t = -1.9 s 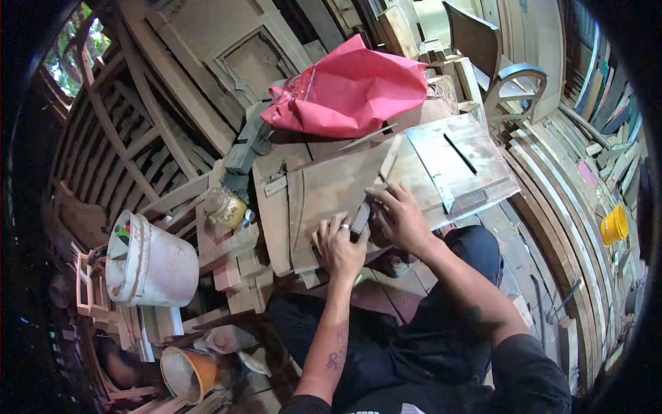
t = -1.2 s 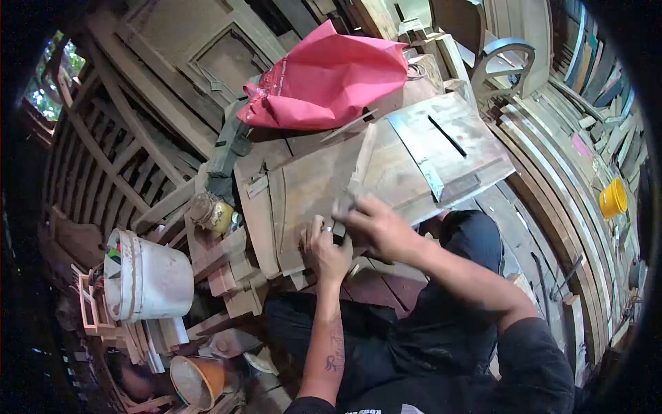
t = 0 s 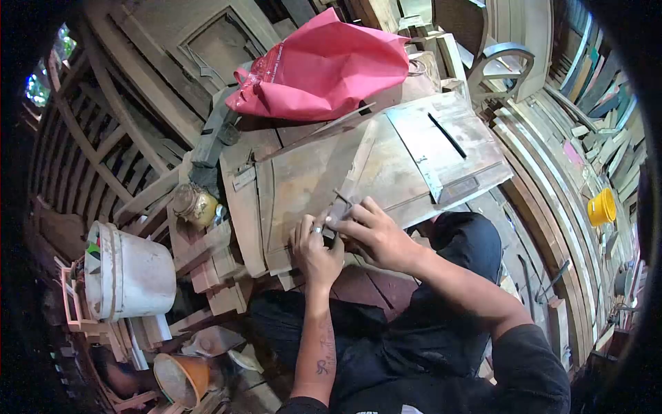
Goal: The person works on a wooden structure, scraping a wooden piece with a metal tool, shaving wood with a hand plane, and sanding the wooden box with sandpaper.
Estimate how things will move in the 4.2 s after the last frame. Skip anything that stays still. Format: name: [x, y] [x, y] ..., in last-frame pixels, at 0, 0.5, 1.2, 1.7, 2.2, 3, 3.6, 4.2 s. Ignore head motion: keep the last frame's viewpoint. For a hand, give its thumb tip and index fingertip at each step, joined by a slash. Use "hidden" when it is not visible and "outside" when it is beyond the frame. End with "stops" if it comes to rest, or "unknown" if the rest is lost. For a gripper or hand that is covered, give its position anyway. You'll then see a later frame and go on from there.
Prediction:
hand tool with metal rod: [350, 205] [363, 188] [348, 204] [365, 184] [362, 189] [351, 207] [353, 202] [359, 195]
right hand: [353, 249]/[329, 222] [358, 222]/[341, 188] [352, 239]/[330, 217] [357, 208]/[345, 184] [357, 221]/[341, 195] [351, 245]/[330, 222] [348, 243]/[329, 217] [353, 231]/[333, 204]

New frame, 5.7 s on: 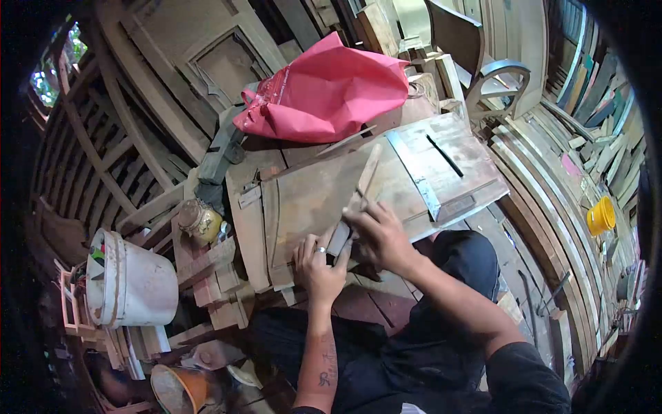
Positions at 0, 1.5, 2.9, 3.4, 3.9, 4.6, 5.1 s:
hand tool with metal rod: [367, 205] [371, 201] [356, 211] [372, 202] [354, 222] [378, 194] [357, 220]
right hand: [357, 235]/[346, 212] [363, 227]/[354, 207] [350, 244]/[338, 224] [359, 227]/[352, 206] [354, 253]/[340, 231] [368, 216]/[361, 197] [358, 253]/[345, 233]

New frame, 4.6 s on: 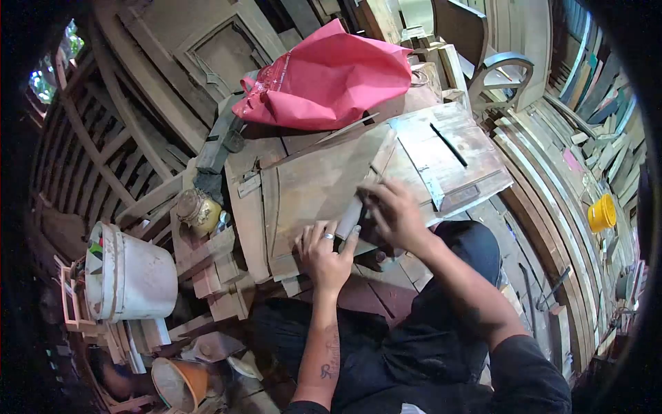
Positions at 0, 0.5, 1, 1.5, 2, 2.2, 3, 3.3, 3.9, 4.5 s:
hand tool with metal rod: [381, 182] [360, 208] [379, 197] [353, 207] [358, 209] [379, 192] [371, 205] [353, 226] [375, 194] [357, 218]
left hand: [353, 232]/[337, 223] [351, 237]/[338, 219] [350, 239]/[340, 220] [347, 237]/[338, 224] [342, 239]/[338, 211] [351, 236]/[341, 222] [354, 244]/[344, 221] [347, 244]/[343, 225] [352, 238]/[339, 218] [348, 242]/[339, 220]
right hand: [371, 205]/[363, 185] [360, 243]/[347, 222] [369, 224]/[357, 201] [357, 244]/[337, 224] [357, 247]/[341, 226] [372, 224]/[360, 202] [365, 237]/[350, 212] [356, 264]/[332, 243] [368, 228]/[353, 204] [359, 251]/[343, 229]

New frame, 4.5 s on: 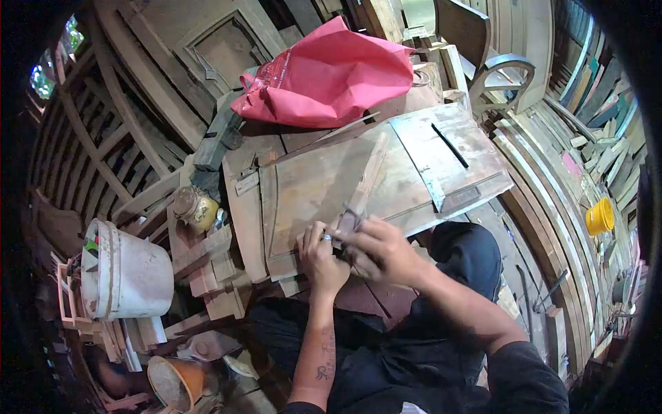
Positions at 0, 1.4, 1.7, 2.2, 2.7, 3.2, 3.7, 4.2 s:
hand tool with metal rod: [357, 218] [358, 213] [372, 198] [353, 223] [374, 196] [374, 197] [356, 216] [362, 213]
right hand: [358, 252]/[342, 230] [357, 247]/[343, 226] [363, 230]/[353, 210] [352, 259]/[336, 239] [365, 226]/[354, 204] [364, 224]/[352, 204] [356, 254]/[339, 234] [357, 247]/[345, 226]

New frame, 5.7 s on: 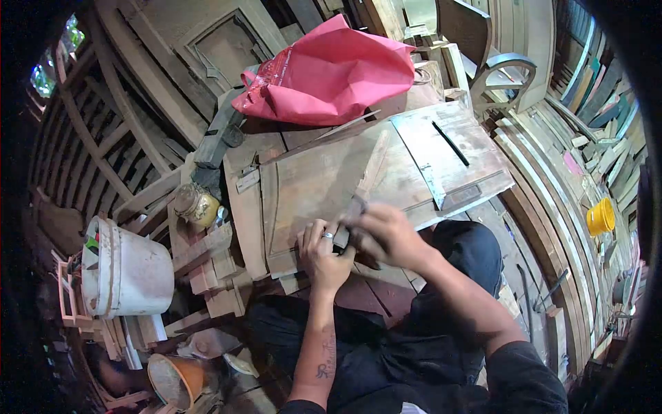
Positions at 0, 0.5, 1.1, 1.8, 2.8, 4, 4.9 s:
hand tool with metal rod: [365, 207] [373, 189] [363, 212] [358, 214] [379, 187] [377, 189] [362, 213]
right hand: [359, 239]/[346, 218] [363, 219]/[355, 201] [358, 242]/[343, 222] [356, 251]/[340, 231] [373, 216]/[361, 193] [368, 220]/[359, 199] [360, 247]/[347, 230]

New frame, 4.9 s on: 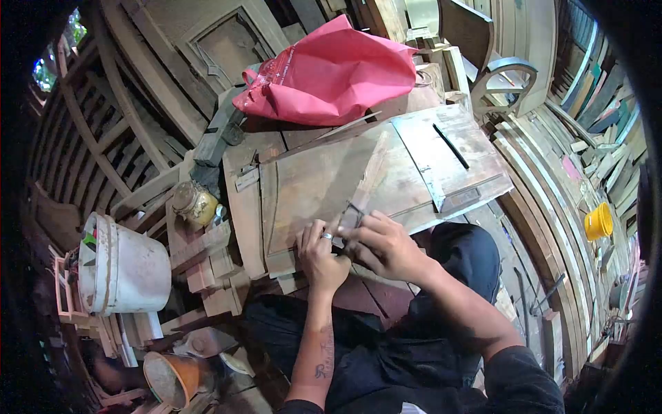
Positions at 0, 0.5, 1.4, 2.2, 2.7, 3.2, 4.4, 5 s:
hand tool with metal rod: [362, 214] [360, 217] [369, 205] [358, 216] [378, 189] [376, 192] [372, 201] [370, 198]
right hand: [359, 248]/[346, 230] [361, 248]/[345, 230] [362, 234]/[353, 218] [354, 253]/[342, 234] [367, 214]/[357, 194] [364, 224]/[354, 196] [366, 234]/[351, 210] [366, 234]/[348, 213]

